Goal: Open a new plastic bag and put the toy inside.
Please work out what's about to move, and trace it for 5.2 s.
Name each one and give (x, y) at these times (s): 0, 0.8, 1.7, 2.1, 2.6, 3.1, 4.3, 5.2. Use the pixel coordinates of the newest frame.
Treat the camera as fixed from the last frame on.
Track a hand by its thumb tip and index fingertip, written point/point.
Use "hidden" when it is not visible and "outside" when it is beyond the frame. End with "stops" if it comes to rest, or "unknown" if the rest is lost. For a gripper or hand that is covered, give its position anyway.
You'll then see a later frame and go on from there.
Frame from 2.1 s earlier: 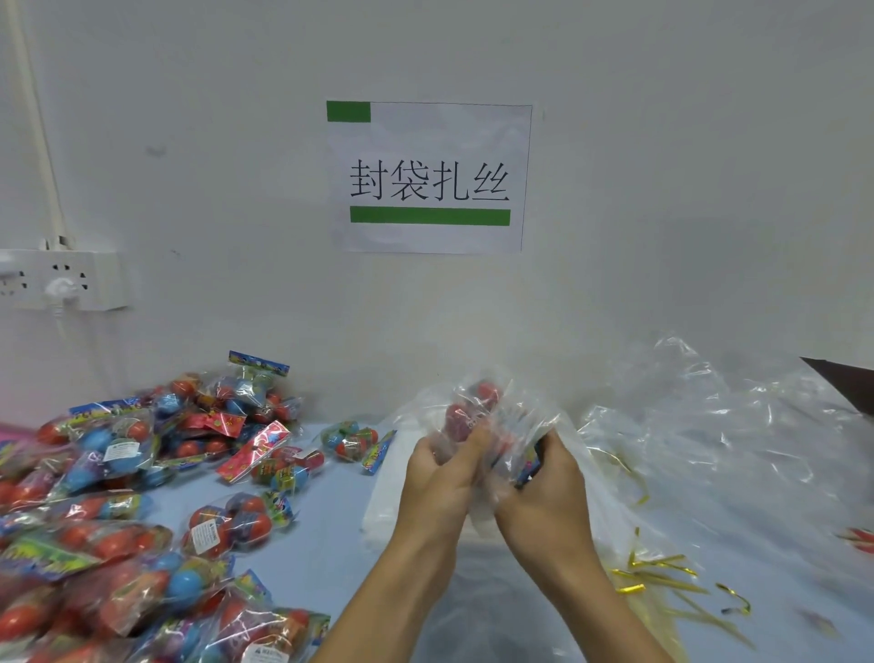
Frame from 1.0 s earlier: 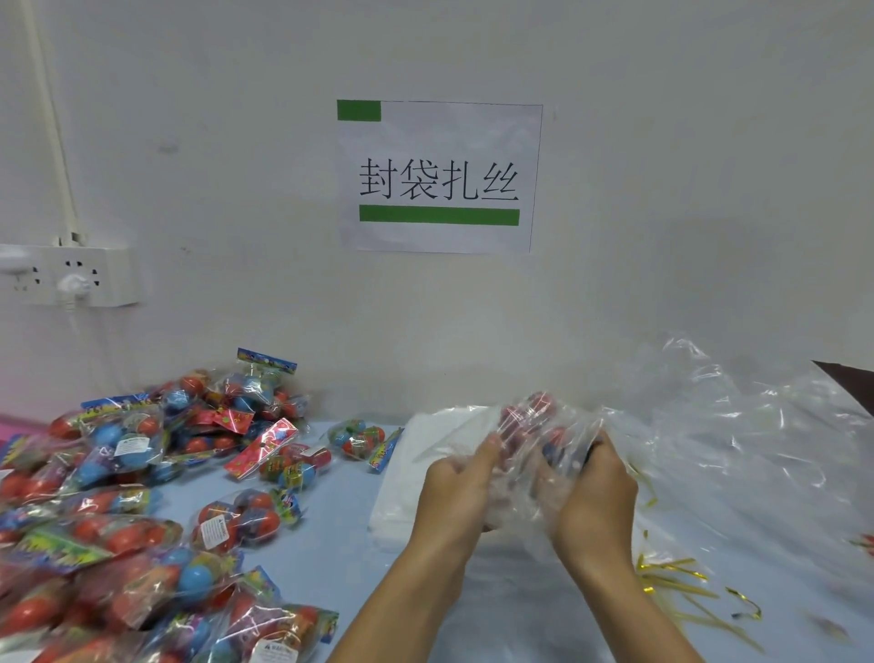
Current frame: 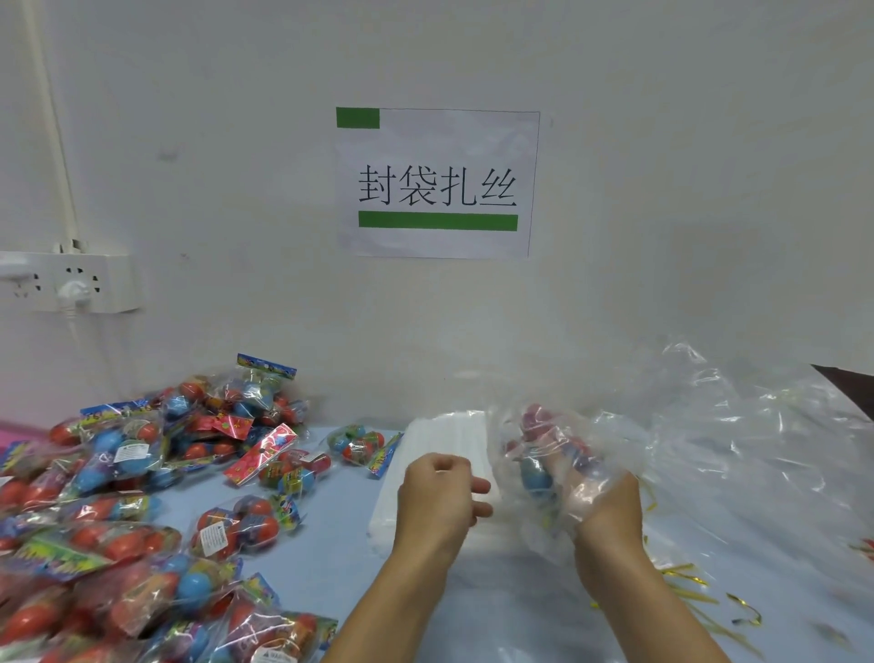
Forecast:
clear plastic bag: (560, 472) (553, 478) (547, 499) (544, 492) (552, 498) (560, 501) (478, 476) (498, 483)
bunch of red and blue egg toy packs: (549, 451) (548, 451) (541, 464) (533, 465) (546, 466) (549, 474) (484, 559) (484, 559)
left hand: (465, 464)/(472, 463) (500, 506)/(523, 529) (464, 437)/(477, 442) (506, 456)/(515, 412) (500, 431)/(508, 398) (507, 481)/(521, 477) (426, 420)/(432, 433) (455, 423)/(446, 422)
right hand: (541, 452)/(556, 465) (529, 448)/(553, 469) (520, 478)/(554, 489) (508, 469)/(526, 472) (518, 458)/(545, 482) (542, 480)/(569, 487) (509, 490)/(508, 486) (567, 442)/(565, 394)

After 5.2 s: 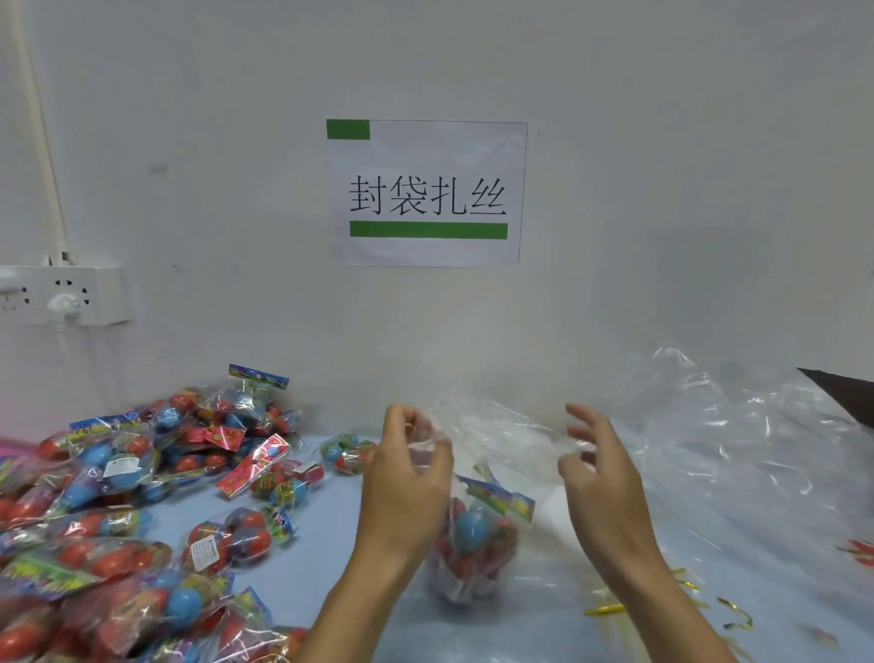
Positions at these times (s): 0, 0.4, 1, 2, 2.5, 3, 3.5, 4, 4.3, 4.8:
clear plastic bag: (489, 492) (499, 508) (476, 556) stops
egg toy pack with blue header: (234, 539) (234, 539) (234, 539) (390, 487) (487, 455) (446, 463) (461, 467) (460, 469) (459, 472) (464, 480)
egg toy pack with red header: (276, 477) (276, 477) (276, 477) (276, 477) (276, 477) (276, 477) (276, 477) (273, 470) (281, 471) (372, 397)
left hand: (446, 433)/(436, 432) (492, 466)/(485, 437) (371, 458)/(387, 451) (336, 447)/(331, 460) (474, 442)/(499, 407) (434, 424)/(429, 446) (450, 426)/(451, 444) (327, 480)/(302, 449) (326, 470)/(307, 456) (336, 372)/(377, 371)
right hand: (557, 450)/(555, 402) (546, 456)/(535, 457) (438, 506)/(408, 484) (445, 506)/(418, 488) (494, 428)/(467, 424) (478, 457)/(482, 461) (472, 453)/(479, 475) (472, 454)/(478, 471) (468, 455)/(476, 471) (473, 449)/(487, 484)

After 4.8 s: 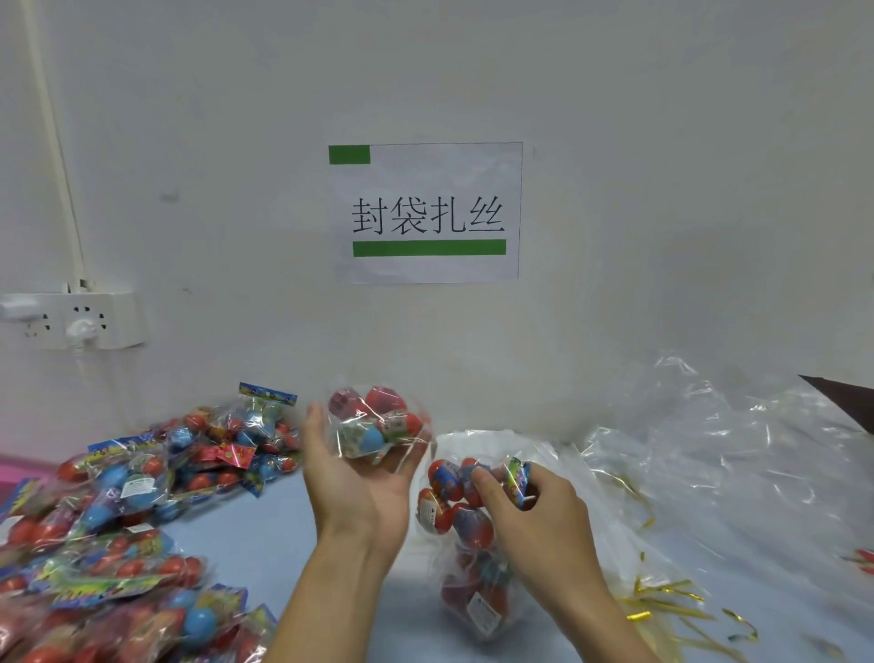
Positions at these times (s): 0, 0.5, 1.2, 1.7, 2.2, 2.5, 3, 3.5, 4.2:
clear plastic bag: (478, 567) (478, 567) (478, 567) (478, 567) (478, 567) (478, 567) (478, 567) (478, 567) (490, 535)
egg toy pack with blue header: (464, 499) (483, 503) (487, 496) (475, 504) (471, 513) (468, 519) (466, 520) (494, 493) (618, 478)
egg toy pack with red header: (374, 421) (454, 449) (462, 458) (449, 472) (452, 487) (447, 482) (454, 484) (469, 480) (605, 447)
left hand: (341, 394)/(381, 391) (427, 439)/(442, 434) (449, 456)/(449, 434) (443, 421)/(449, 443) (449, 427)/(464, 465) (444, 425)/(451, 464) (428, 425)/(454, 479) (416, 413)/(479, 444) (458, 539)/(431, 459)
right hand: (475, 465)/(489, 500) (491, 463)/(488, 467) (473, 453)/(472, 450) (459, 464)/(452, 458) (492, 430)/(496, 486) (466, 444)/(467, 486) (458, 446)/(461, 475) (472, 439)/(481, 462) (627, 403)/(623, 433)

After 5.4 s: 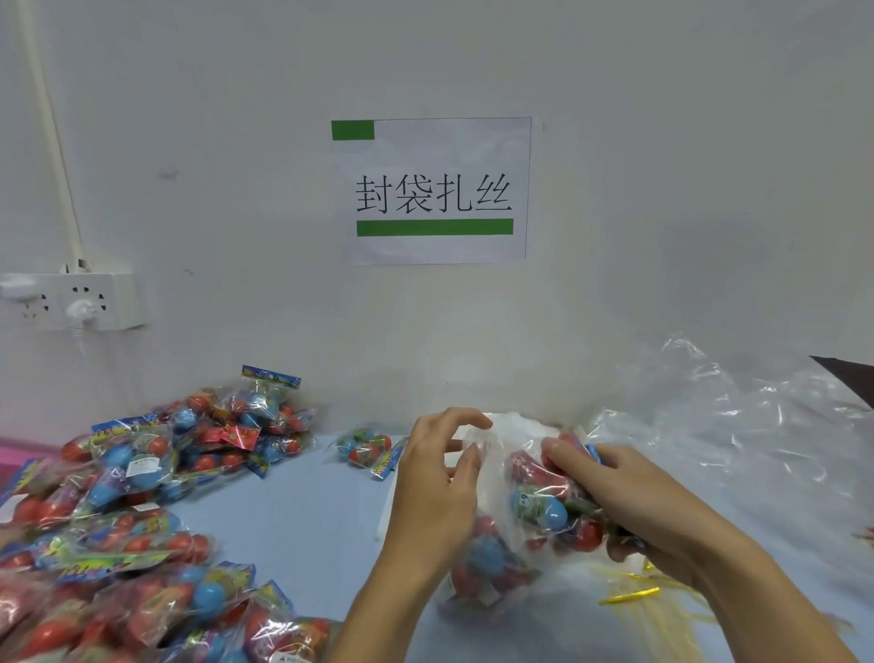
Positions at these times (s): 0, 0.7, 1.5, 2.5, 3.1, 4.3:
egg toy pack with blue header: (576, 522) (563, 479) (528, 512) (524, 520) (527, 473) hidden
egg toy pack with red header: (549, 489) (544, 449) (513, 477) (519, 484) (507, 466) (517, 489)
left hand: (479, 435)/(501, 425) (486, 445)/(459, 424) (470, 424)/(479, 441) (491, 447)/(510, 442) (460, 477)/(480, 447) (507, 436)/(515, 448)
right hand: (538, 438)/(547, 482) (546, 410)/(557, 453) (501, 438)/(511, 465) (493, 472)/(514, 493) (483, 461)/(509, 454) (478, 462)/(466, 491)

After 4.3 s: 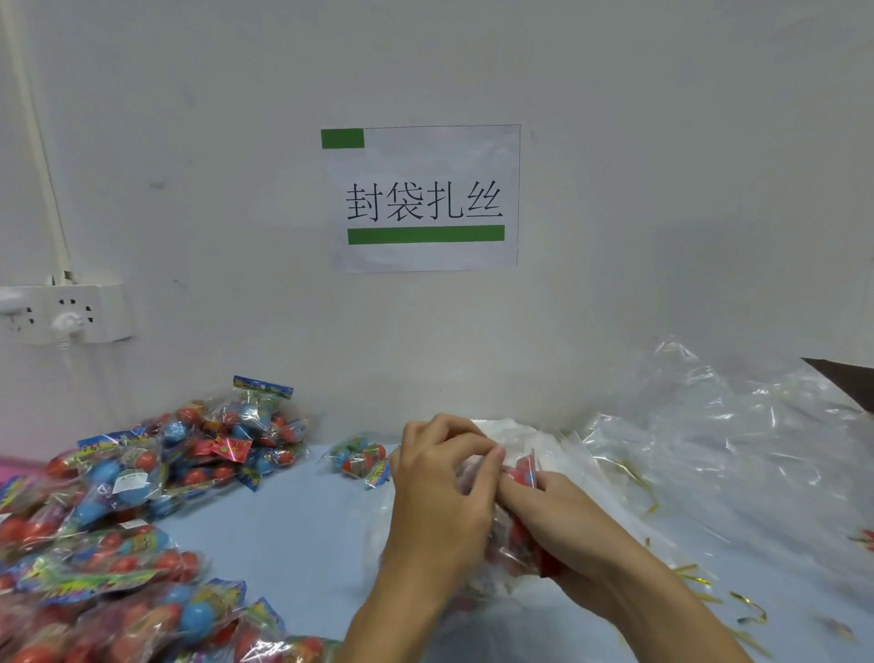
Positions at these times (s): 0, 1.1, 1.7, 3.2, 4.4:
clear plastic bag: (497, 530) (507, 533) (509, 530) (530, 552) (538, 557)
egg toy pack with red header: (511, 499) (509, 498) (516, 505) (509, 514) (496, 540)
left hand: (500, 445)/(508, 458) (461, 410)/(478, 402) (485, 452)/(476, 467) (531, 446)/(542, 447) (479, 568)/(501, 474)
right hand: (471, 472)/(459, 502) (504, 475)/(481, 479) (505, 480)/(504, 506) (483, 510)/(475, 512) (523, 508)/(489, 530)

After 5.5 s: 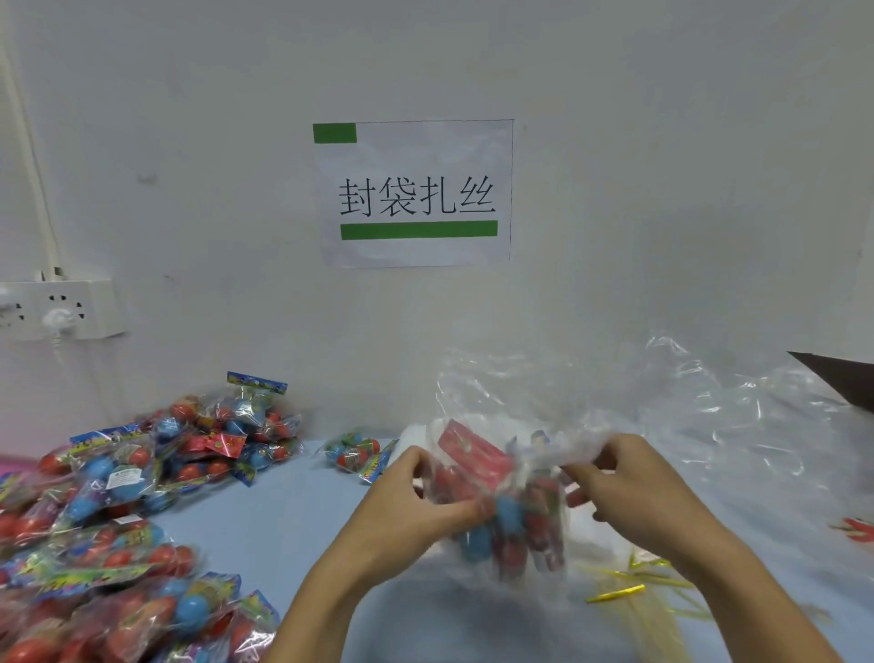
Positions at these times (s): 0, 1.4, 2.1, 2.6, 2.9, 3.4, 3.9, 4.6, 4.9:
clear plastic bag: (508, 499) (516, 529) (508, 549) (504, 546) (509, 550) (502, 553) (497, 553) stops
egg toy pack with blue header: (526, 509) (526, 509) (526, 509) (526, 509) (518, 523) (505, 550) (500, 540) (493, 538) (491, 538)
egg toy pack with red header: (478, 492) (500, 542) (485, 552) (485, 521) (484, 516) (468, 532) (456, 536) stops
left hand: (498, 515)/(461, 478) (516, 423)/(475, 422) (448, 444)/(455, 463) (406, 488)/(409, 471) (459, 582)/(452, 497) (491, 594)/(487, 476) (467, 594)/(464, 493) (482, 593)/(453, 500) (488, 599)/(455, 499)
right hand: (556, 462)/(550, 475) (529, 421)/(496, 430) (483, 505)/(480, 512) (493, 448)/(499, 472) (491, 456)/(493, 465) (463, 447)/(461, 525) (504, 505)/(483, 516) (492, 499)/(506, 528) (476, 489)/(498, 529)

